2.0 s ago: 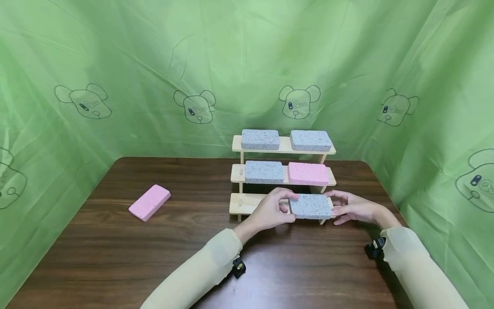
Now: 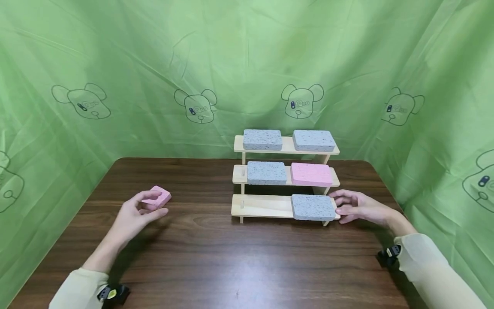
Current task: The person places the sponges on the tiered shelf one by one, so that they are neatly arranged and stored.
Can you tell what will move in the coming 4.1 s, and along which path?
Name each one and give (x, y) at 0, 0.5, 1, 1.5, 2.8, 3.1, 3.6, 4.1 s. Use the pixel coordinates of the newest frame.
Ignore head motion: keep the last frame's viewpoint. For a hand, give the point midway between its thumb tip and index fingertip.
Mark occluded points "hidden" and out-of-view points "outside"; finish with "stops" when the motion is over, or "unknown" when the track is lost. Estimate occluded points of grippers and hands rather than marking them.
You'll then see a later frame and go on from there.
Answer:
pink sponge: (153, 201) (151, 203) (151, 203) (152, 202) (153, 202) (155, 200) (157, 199) (169, 196)
left hand: (160, 203) (140, 202) (143, 206) (141, 210) (142, 208) (143, 207) (146, 206) (156, 201)

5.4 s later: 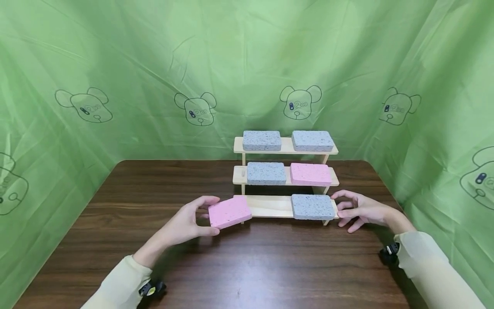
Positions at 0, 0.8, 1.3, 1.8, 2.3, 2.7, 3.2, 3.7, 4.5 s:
pink sponge: (230, 212) (258, 207) (264, 205) (267, 204) stops
left hand: (217, 217) (246, 212) (252, 208) (254, 207) (256, 208) (256, 208) (257, 207) (258, 206) (240, 202)

